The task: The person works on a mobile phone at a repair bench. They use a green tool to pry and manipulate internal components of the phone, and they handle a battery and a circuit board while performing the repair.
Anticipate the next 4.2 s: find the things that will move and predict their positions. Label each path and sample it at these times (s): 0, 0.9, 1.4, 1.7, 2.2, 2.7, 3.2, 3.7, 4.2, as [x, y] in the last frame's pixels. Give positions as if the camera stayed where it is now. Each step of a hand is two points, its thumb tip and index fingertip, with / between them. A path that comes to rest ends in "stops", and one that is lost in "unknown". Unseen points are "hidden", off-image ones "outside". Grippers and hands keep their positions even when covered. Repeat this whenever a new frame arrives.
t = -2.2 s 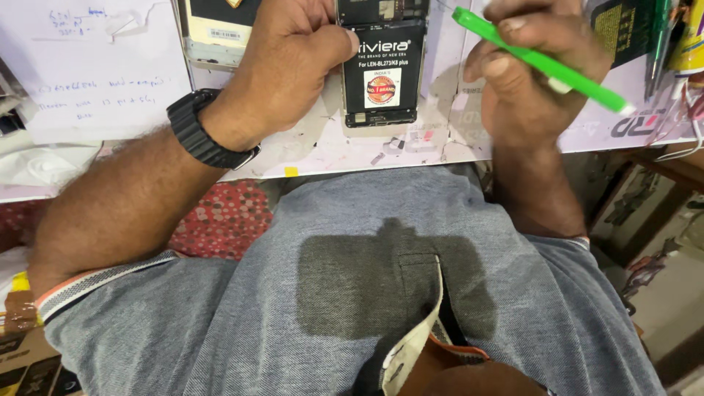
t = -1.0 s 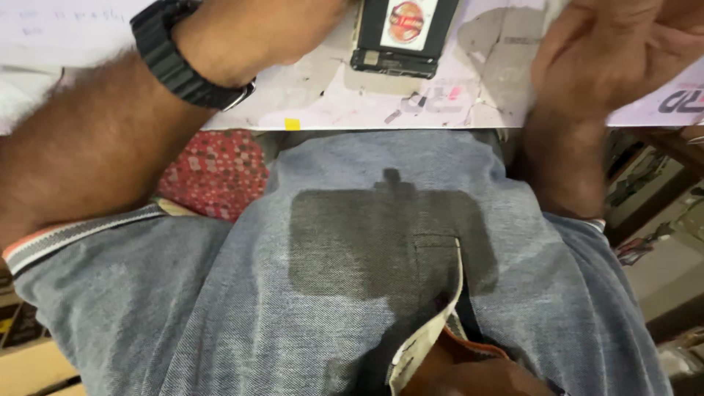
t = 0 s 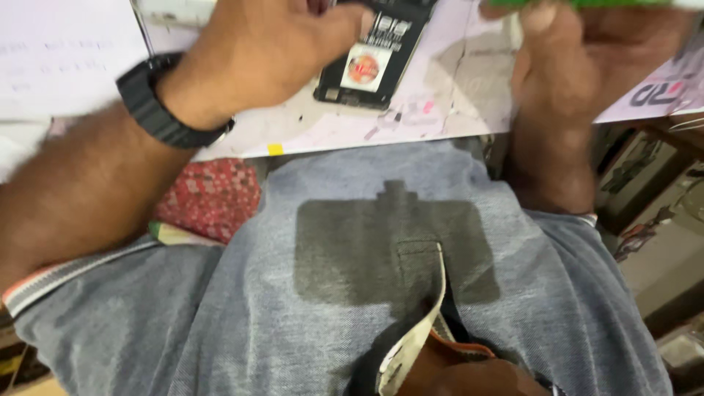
opened smartphone with battery: [374, 46] [380, 23] [378, 24] [379, 22] [379, 23] [377, 23] [375, 19] stops
bright green utility knife: [583, 3] [600, 26] [591, 13] [606, 2] [586, 20] [551, 56] outside [572, 16] [561, 21]
left hand: [367, 3]/[347, 2] [366, 18]/[359, 10] [373, 15]/[367, 4] [374, 15]/[369, 4] [374, 14]/[366, 5] [368, 16]/[359, 5] [363, 13]/[356, 5] stops
right hand: [531, 7]/outside [491, 6]/outside outside outside [481, 3]/outside [459, 14]/[503, 5] outside [473, 3]/outside [468, 3]/outside

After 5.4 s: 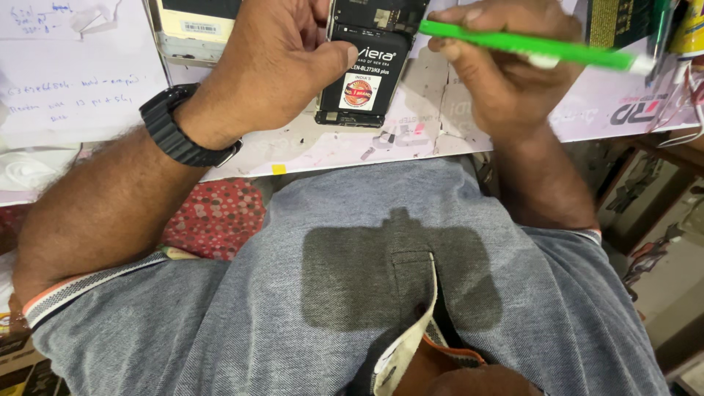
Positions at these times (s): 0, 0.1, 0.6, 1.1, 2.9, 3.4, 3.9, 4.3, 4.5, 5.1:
opened smartphone with battery: [370, 49] [368, 50] [367, 52] [366, 56] hidden hidden [363, 52] [373, 41] [370, 37] [354, 38]
bright green utility knife: [532, 46] [542, 23] [510, 4] [589, 97] [512, 115] [554, 82] [447, 90] [451, 40] [470, 48] [470, 48]
right hand: [449, 31]/[467, 19] [456, 27]/[469, 12] [467, 25]/[472, 11] [514, 102]/[522, 75] [447, 99]/[448, 80] [485, 56]/[502, 34] [440, 79]/[428, 70] [437, 57]/[444, 33] [408, 62]/[432, 20] [404, 51]/[435, 15]

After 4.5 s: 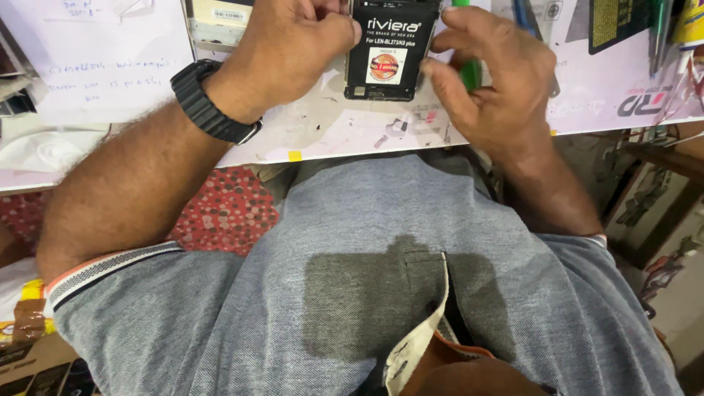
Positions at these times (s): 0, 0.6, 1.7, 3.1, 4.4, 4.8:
opened smartphone with battery: [389, 35] [378, 30] [376, 31] [381, 23] outside [360, 49]
left hand: [349, 28]/[337, 34] [380, 17]/[406, 3] [372, 15]/outside [380, 33]/outside [373, 29]/outside [357, 26]/[382, 26]
right hand: [426, 57]/[452, 15] [423, 46]/[454, 11] [417, 108]/[423, 95] [477, 79]/[503, 51] unknown

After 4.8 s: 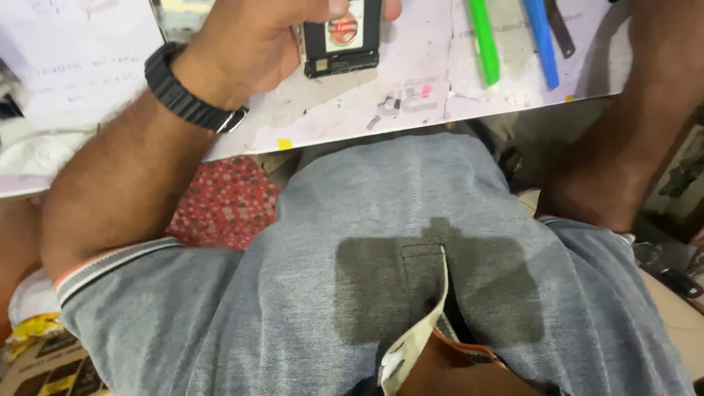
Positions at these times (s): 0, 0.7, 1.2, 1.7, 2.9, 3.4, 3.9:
opened smartphone with battery: [342, 27] [315, 45] [319, 39] hidden [321, 33] [325, 33] [321, 10]
translucent green screwdriver: hidden [504, 95] [395, 97] [385, 93] [391, 119] [403, 92] [383, 93]
left hand: [336, 2]/outside outside/[357, 22] outside/[360, 15] unknown

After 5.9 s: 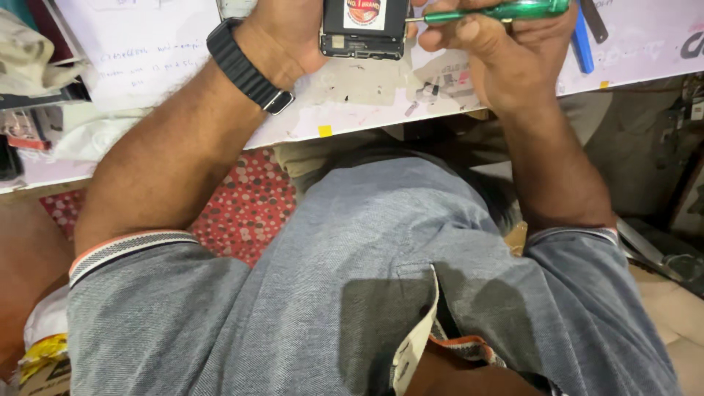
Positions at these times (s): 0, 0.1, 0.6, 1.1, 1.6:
translucent green screwdriver: [489, 12] [473, 4] [428, 4] outside [472, 70]
right hand: [467, 24]/[466, 9] [468, 16]/[459, 9] outside/[450, 5] [462, 1]/outside [446, 56]/[459, 42]

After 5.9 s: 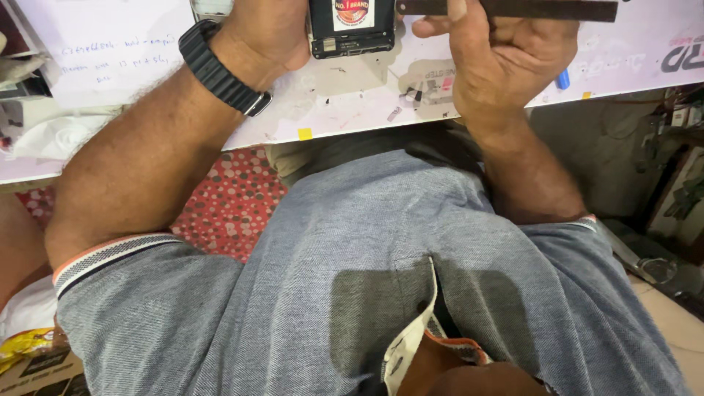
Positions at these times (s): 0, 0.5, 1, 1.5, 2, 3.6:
flat dark metal pry tool: [512, 9] [480, 16] outside [417, 3] [411, 11] [409, 105]
right hand: outside outside/[445, 4] outside outside outside [370, 89]/[398, 91]

